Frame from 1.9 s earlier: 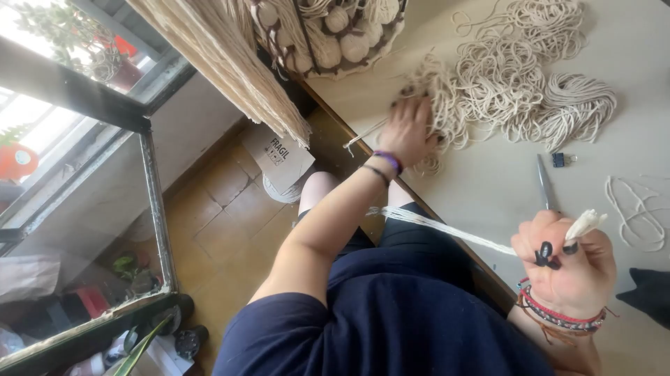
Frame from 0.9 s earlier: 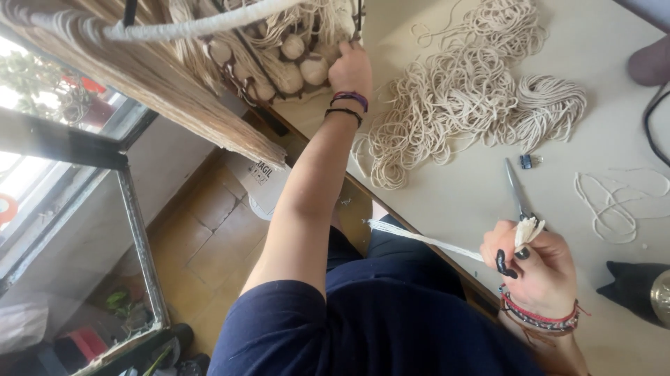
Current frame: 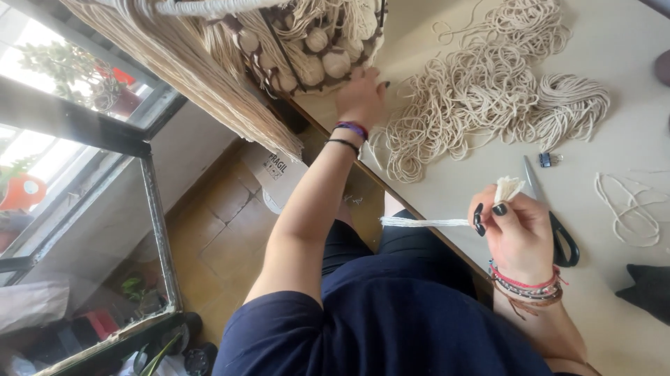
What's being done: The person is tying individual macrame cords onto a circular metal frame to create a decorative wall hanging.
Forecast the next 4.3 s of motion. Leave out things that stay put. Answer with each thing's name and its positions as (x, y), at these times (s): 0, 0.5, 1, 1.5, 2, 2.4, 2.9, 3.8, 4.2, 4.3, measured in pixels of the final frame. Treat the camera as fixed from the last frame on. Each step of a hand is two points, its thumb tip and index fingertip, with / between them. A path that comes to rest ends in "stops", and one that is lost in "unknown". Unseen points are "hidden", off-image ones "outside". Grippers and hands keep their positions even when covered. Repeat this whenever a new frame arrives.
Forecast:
bundle of cream macrame cords: (459, 222) (462, 221) (456, 212) (413, 186) (414, 187) (424, 186) (425, 183) (443, 33) outside outside
left hand: (381, 88)/(376, 73) (354, 107)/(364, 95) (372, 104)/(375, 104) (420, 139)/(424, 113) (392, 121)/(390, 98) (337, 181)/(340, 158) (344, 162)/(344, 153) outside outside unknown
right hand: (494, 208)/(485, 214) (499, 206)/(489, 213) (492, 189)/(489, 190) (440, 151)/(432, 154) (431, 156)/(424, 157) (446, 156)/(439, 154) (450, 143)/(443, 143) (441, 41)/(431, 68) outside/(459, 30) outside/(488, 8)

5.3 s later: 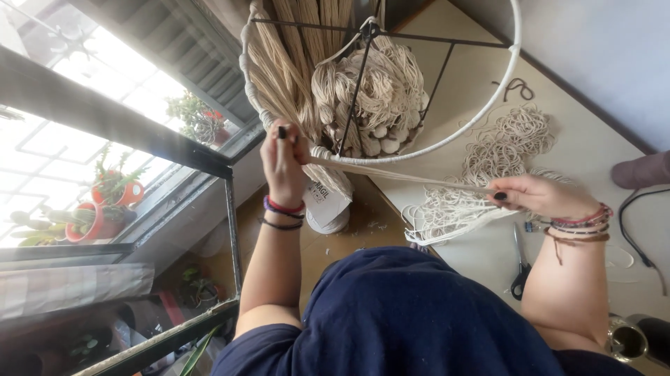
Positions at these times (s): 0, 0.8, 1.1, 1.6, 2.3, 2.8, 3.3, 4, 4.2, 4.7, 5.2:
bundle of cream macrame cords: (408, 178) (425, 209) (443, 211) (465, 199) (388, 201) (394, 216) (406, 206) (436, 200) (429, 221) (427, 250) (429, 249)
left hand: (283, 127)/(295, 139) (425, 215)/(436, 190) (422, 212)/(426, 203) (397, 193)/(403, 181) (374, 188)/(393, 188) (373, 203)/(394, 200) (390, 212)/(401, 199) (431, 202)/(433, 195) (417, 223)/(422, 218) (422, 253)/(425, 248) (418, 258)/(424, 253)
right hand: (505, 197)/(486, 189) (444, 207)/(434, 203) (454, 222)/(452, 194) (520, 201)/(510, 186) (430, 186)/(414, 182) (412, 210)/(406, 208) (425, 200)/(432, 198) (446, 204)/(445, 198) (442, 217)/(441, 211) (437, 246)/(441, 242) (437, 250)/(437, 249)

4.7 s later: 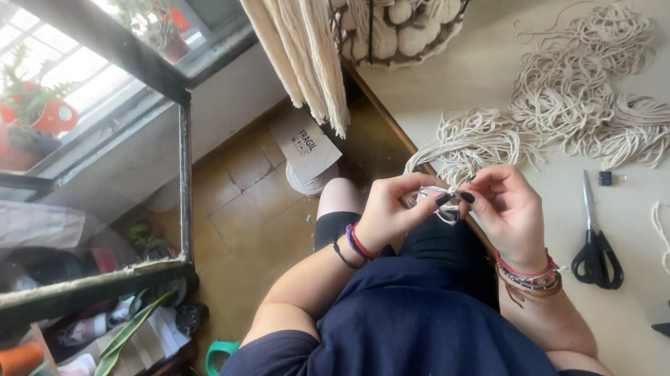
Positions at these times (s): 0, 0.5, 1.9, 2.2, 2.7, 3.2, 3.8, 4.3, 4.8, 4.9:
bundle of cream macrame cords: (450, 194) (453, 190) (455, 196) (457, 195) (456, 190) (460, 189) (449, 185) (435, 163) (405, 155) (404, 157)
left hand: (441, 197)/(446, 187) (435, 206)/(446, 195) (446, 210)/(448, 203) (444, 209)/(447, 197) (441, 202)/(442, 192) (445, 198)/(451, 190) (437, 194)/(443, 187) (427, 177)/(434, 169) (365, 142)/(370, 135) (363, 141)/(368, 135)
right hand: (467, 188)/(474, 181) (468, 191)/(468, 188) (467, 194)/(469, 193) (472, 193)/(469, 189) (479, 191)/(480, 181) (477, 192)/(478, 185) (517, 170)/(518, 165) (550, 136)/(539, 126) (587, 101)/(578, 68) (589, 101)/(594, 62)

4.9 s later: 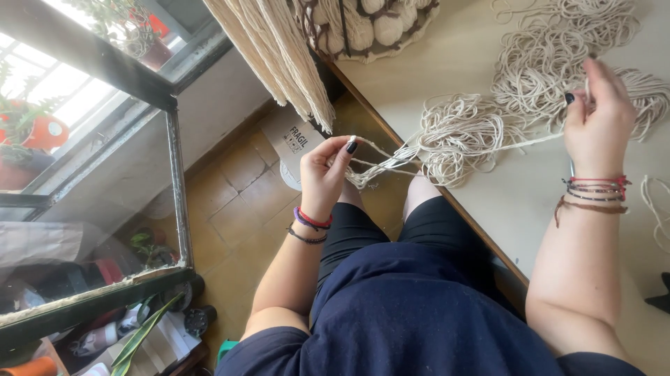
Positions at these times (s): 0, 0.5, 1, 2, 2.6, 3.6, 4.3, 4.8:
bundle of cream macrame cords: (396, 161) (399, 159) (399, 160) (435, 179) (437, 180) (438, 181) (436, 181) (435, 176)
left hand: (352, 147)/(358, 141) (367, 153)/(373, 149) (326, 144)/(332, 137) (422, 188)/(442, 180) (425, 190)/(444, 178) (435, 190)/(439, 186) (425, 186)/(436, 176) (428, 176)/(431, 174)
right hand: (583, 99)/(587, 59) (465, 154)/(463, 142) (583, 97)/(586, 92) (446, 192)/(448, 189) (448, 192)/(449, 189) (450, 189)/(451, 189) (448, 188)/(449, 190) (441, 186)/(443, 171)

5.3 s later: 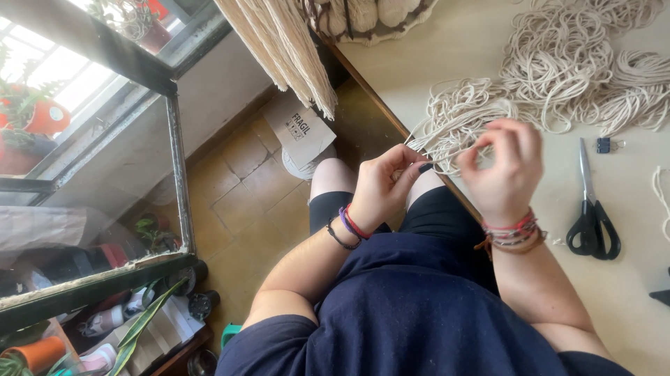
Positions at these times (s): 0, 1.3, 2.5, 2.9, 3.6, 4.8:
bundle of cream macrame cords: (438, 160) (404, 161) (437, 131) (509, 99) (434, 205) (398, 171)
left hand: (425, 162)/(427, 165) (389, 161)/(379, 139) (308, 123)/(313, 145) (410, 149)/(404, 164) (416, 114)/(425, 124) (384, 164)/(404, 168)
right hand: (477, 146)/(480, 150) (452, 158)/(438, 151) (571, 130)/(549, 131) (570, 94)/(564, 68) (483, 213)/(459, 206) (406, 179)/(409, 178)

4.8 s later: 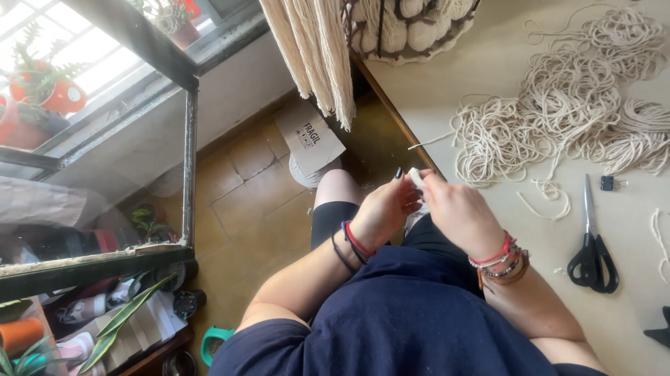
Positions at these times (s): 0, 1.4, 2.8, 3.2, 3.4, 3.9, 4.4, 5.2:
bundle of cream macrame cords: (416, 180) (462, 169) (473, 193) (476, 194) stops
left hand: (403, 171)/(422, 177) (467, 175)/(474, 197) (464, 204)/(465, 193) (462, 196)/(462, 195) (461, 193)/(460, 193) (460, 197)/(460, 195) (468, 200)/(465, 202) (468, 200)/(470, 195)
right hand: (423, 188)/(425, 188) (491, 185)/(477, 170) (475, 204)/(456, 223) (479, 206)/(462, 226) (479, 207)/(462, 226) (478, 210)/(461, 227) (479, 212)/(462, 234) (477, 211)/(466, 235)

